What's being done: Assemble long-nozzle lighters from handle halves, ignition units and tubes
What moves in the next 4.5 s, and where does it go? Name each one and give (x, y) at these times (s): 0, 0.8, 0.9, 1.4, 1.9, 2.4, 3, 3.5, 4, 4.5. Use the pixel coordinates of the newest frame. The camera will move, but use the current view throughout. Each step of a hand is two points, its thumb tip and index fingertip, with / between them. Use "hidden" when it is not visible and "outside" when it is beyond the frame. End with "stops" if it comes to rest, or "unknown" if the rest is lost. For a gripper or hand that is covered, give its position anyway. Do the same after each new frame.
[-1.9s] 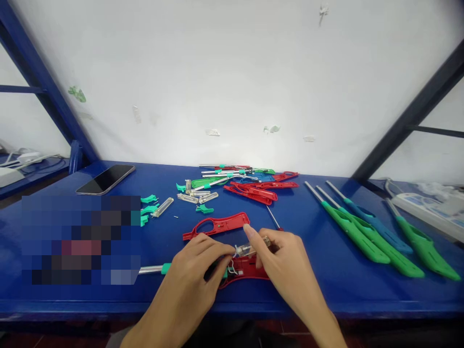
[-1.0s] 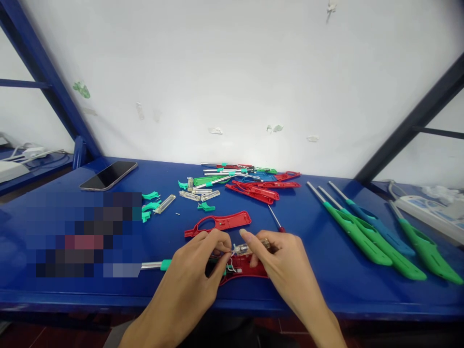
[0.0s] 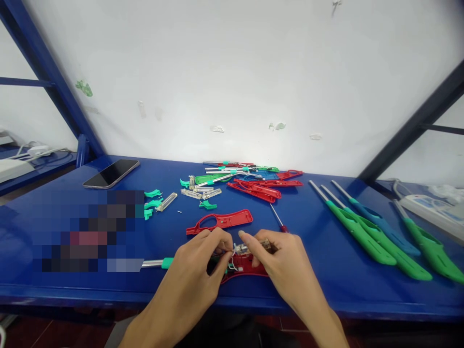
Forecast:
red lighter body with metal nozzle: (231, 268) (231, 268) (232, 267) (231, 268) (231, 269) (231, 270) (231, 267) (225, 265) (222, 264) (221, 265)
clear lighter fuel tank: (252, 248) (253, 248) (253, 249) (253, 249) (254, 248) (254, 251) (256, 252) (254, 254) stops
left hand: (223, 249)/(231, 254) (229, 248)/(238, 258) (228, 248)/(237, 258) (230, 250)/(239, 260) (229, 249)/(238, 258) (230, 251)/(239, 259) (225, 250)/(241, 245) (215, 261)/(239, 249) (209, 264)/(214, 253) (207, 265)/(216, 257)
right hand: (240, 232)/(256, 264) (243, 231)/(262, 266) (242, 231)/(261, 267) (242, 232)/(263, 266) (248, 227)/(268, 266) (246, 231)/(269, 265) (251, 229)/(276, 258) (255, 233)/(272, 265) (254, 234)/(270, 265) (245, 237)/(275, 273)

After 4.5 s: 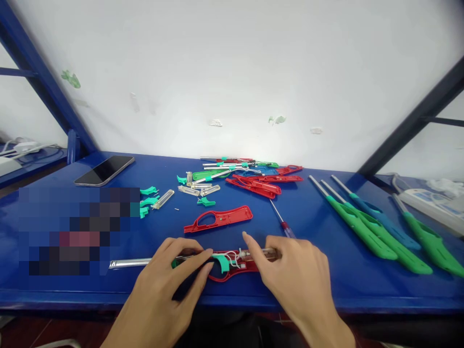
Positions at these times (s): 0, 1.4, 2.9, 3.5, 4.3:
red lighter body with metal nozzle: (220, 263) (221, 263) (222, 271) stops
clear lighter fuel tank: (255, 254) (254, 256) (261, 266) stops
left hand: (206, 263)/(215, 255) (206, 268)/(218, 249) (212, 273)/(215, 262) stops
right hand: (245, 234)/(276, 270) (246, 233)/(278, 263) (245, 266)/(239, 274) (247, 270)/(238, 278) (247, 266)/(235, 275)

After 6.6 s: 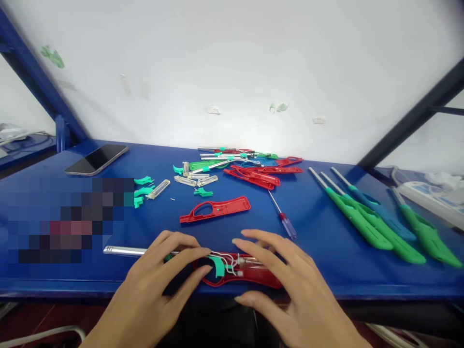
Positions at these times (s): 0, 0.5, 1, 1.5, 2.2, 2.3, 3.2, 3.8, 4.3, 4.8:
left hand: (206, 263)/(212, 255) (206, 260)/(207, 259) (203, 261)/(209, 261) (205, 261)/(208, 258) (207, 261)/(208, 258) (206, 262)/(208, 259) (206, 262)/(207, 258) (205, 261)/(208, 260) (203, 262)/(213, 260) (200, 266)/(206, 247)
right hand: (240, 289)/(234, 245) (221, 279)/(213, 253) (222, 281)/(220, 262) (234, 272)/(227, 259) (245, 264)/(230, 263) (246, 264)/(229, 263) (264, 277)/(235, 268) (267, 273)/(239, 268) (269, 267)/(249, 263) (236, 219)/(227, 202)

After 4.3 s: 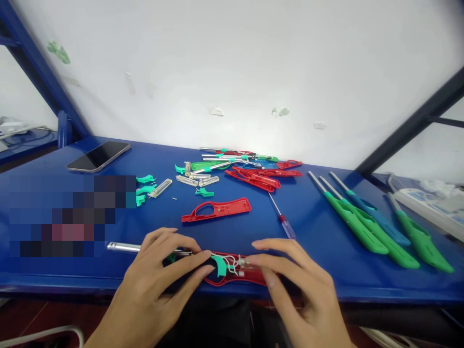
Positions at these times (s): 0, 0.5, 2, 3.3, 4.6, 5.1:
red lighter body with metal nozzle: (219, 265) (217, 266) (214, 266) (214, 267) (218, 262) (223, 254)
red handle cover half: (218, 210) (216, 211) (235, 257) (235, 267) (237, 262) (240, 252)
left hand: (205, 261)/(214, 259) (201, 265)/(209, 246) (175, 252)/(201, 233) (179, 256)/(201, 250) (176, 251)/(206, 247) (178, 258)/(209, 239)
right hand: (269, 267)/(250, 263) (238, 220)/(229, 202) (279, 274)/(263, 248) (259, 275)/(255, 253) (261, 270)/(256, 257) (243, 266)/(240, 254)

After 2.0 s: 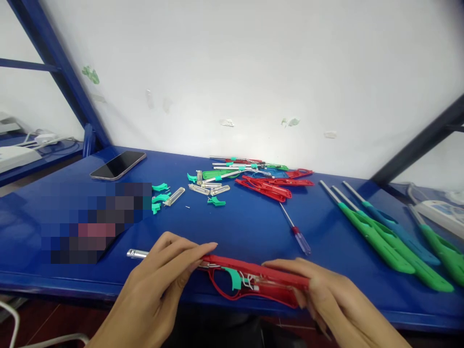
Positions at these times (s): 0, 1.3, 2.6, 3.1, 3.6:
red lighter body with metal nozzle: (231, 278) (230, 279) (232, 274) (238, 265) (239, 257)
red handle cover half: (252, 270) (251, 280) (253, 275) (256, 264) (255, 259)
left hand: (191, 261)/(217, 243) (196, 266)/(216, 260) (192, 261)/(221, 258) (193, 268)/(223, 249) (169, 254)/(176, 235)
right hand: (297, 290)/(279, 262) (276, 290)/(270, 266) (277, 284)/(271, 270) (258, 279)/(255, 266) (268, 272)/(262, 264)

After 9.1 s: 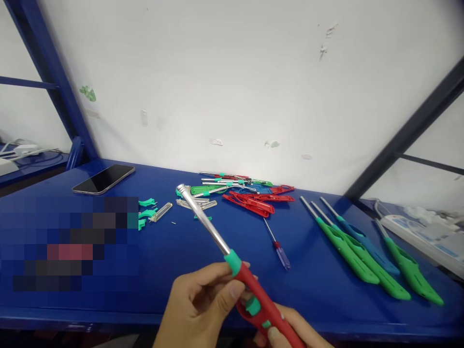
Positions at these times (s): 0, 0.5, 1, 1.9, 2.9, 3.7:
red lighter body with metal nozzle: (248, 287) (236, 276) (227, 267) (221, 249) stops
red handle cover half: (264, 307) (249, 287) (239, 273) (237, 251) stops
small screwdriver: (276, 245) (276, 245) (276, 245) (284, 244) (301, 246) (329, 247)
tiny screw: (174, 223) (174, 223) (174, 223) hidden hidden (271, 248)

